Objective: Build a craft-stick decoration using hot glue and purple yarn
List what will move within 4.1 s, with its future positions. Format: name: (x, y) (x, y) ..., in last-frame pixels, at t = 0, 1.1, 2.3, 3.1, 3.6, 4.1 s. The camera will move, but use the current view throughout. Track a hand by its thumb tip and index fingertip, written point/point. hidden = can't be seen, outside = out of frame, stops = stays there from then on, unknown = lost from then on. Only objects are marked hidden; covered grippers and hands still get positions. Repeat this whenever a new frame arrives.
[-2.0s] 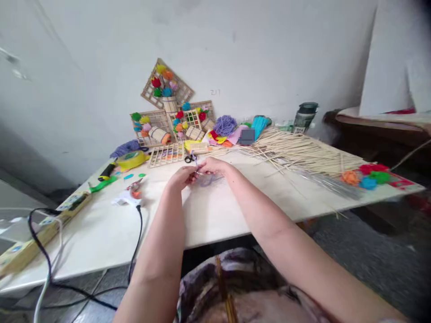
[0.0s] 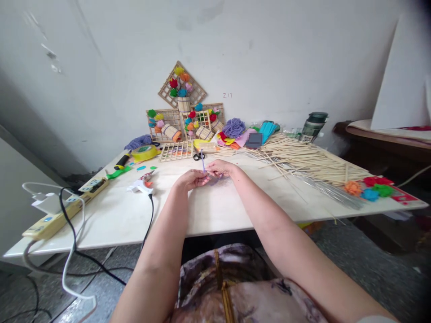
left hand: (206, 176)/(210, 175) (207, 178)/(208, 177) (212, 181)/(207, 185) (205, 171)/(203, 166) (194, 171)/(192, 166) (212, 168)/(210, 175)

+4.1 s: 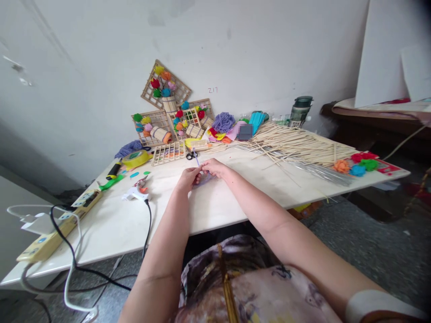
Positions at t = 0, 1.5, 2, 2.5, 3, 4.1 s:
right hand: (202, 171)/(202, 171) (202, 170)/(203, 171) (203, 174)/(205, 176) (221, 151)/(223, 152) unknown

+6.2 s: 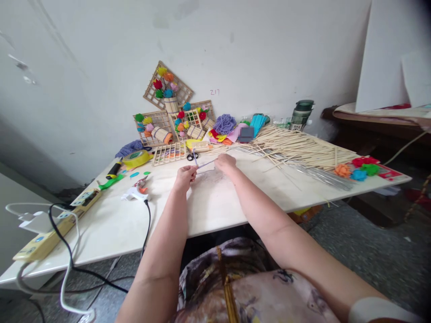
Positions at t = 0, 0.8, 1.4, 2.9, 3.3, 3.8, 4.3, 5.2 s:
right hand: (216, 163)/(217, 164) (203, 172)/(196, 169) (201, 172)/(204, 172) (203, 164)/(203, 167) (200, 165)/(203, 166) (201, 170)/(201, 170) (204, 174)/(203, 174) (204, 176)/(200, 176)

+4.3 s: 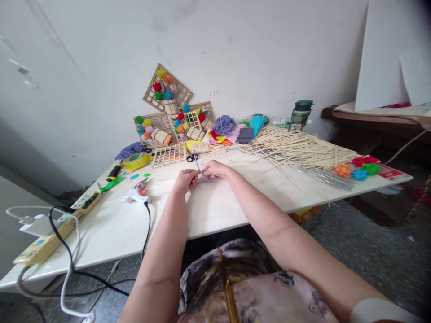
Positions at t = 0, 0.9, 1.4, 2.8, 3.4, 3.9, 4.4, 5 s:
braided purple yarn strand: (199, 171) (199, 171) (198, 171) (199, 166) (197, 161) (206, 158) (195, 153) (180, 139)
curved craft-stick basket piece: (200, 147) (200, 147) (200, 147) (201, 147) (199, 143) (203, 139) (212, 136) (210, 141)
left hand: (202, 171)/(198, 176) (202, 173)/(198, 176) (199, 167)/(196, 172) (203, 164)/(199, 169) (200, 156)/(200, 161) (211, 160)/(208, 166) (197, 155)/(196, 159) (179, 127)/(177, 133)
right hand: (204, 176)/(203, 175) (204, 177)/(200, 177) (203, 179)/(202, 181) (205, 152)/(204, 150) (202, 149)/(201, 150) (204, 145)/(203, 145) (211, 143)/(213, 143) (210, 153)/(211, 152)

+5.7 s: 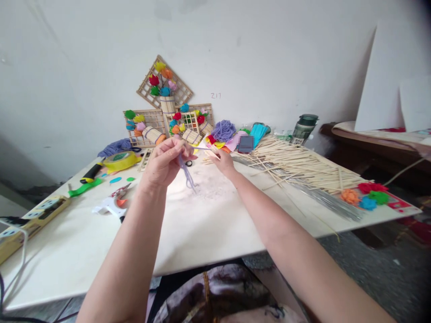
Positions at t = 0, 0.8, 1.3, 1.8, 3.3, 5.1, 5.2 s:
braided purple yarn strand: (181, 154) (186, 178) (180, 179) (189, 185) (179, 171) (184, 182) (184, 183)
curved craft-stick basket piece: (211, 153) (216, 154) (220, 166) (221, 165) (206, 160) (198, 172) (197, 174)
left hand: (185, 144)/(180, 151) (185, 178)/(182, 183) (184, 179)/(180, 182) (191, 187)/(189, 189) (179, 164)/(176, 169) (190, 167)/(187, 175) (187, 166)/(185, 173)
right hand: (210, 157)/(212, 154) (217, 152)/(215, 147) (219, 157)/(217, 155) (222, 158)/(219, 154) (212, 148)/(209, 150) (205, 162)/(206, 164) unknown

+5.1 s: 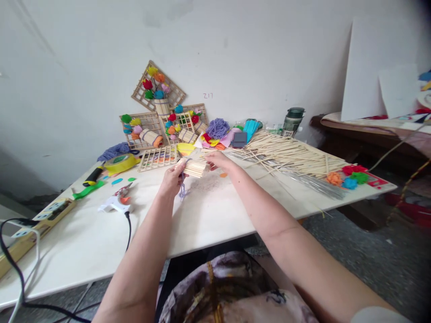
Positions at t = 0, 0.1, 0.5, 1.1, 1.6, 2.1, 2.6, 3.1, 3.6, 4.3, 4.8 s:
curved craft-stick basket piece: (195, 167) (194, 169) (192, 174) (184, 168) (184, 169) (185, 168) (189, 169) (193, 166) (196, 161) (196, 172) (187, 166)
small orange felt piece: (223, 176) (223, 176) (224, 175) (209, 168) hidden hidden hidden hidden hidden hidden hidden
left hand: (187, 162)/(184, 170) (184, 162)/(182, 169) (184, 164)/(183, 170) (172, 165)/(173, 170) (174, 164)/(176, 170) (175, 164)/(176, 170) (179, 164)/(181, 172) (179, 164)/(180, 173) (190, 168)/(187, 175) (192, 175)/(188, 181) (186, 166)/(179, 175)

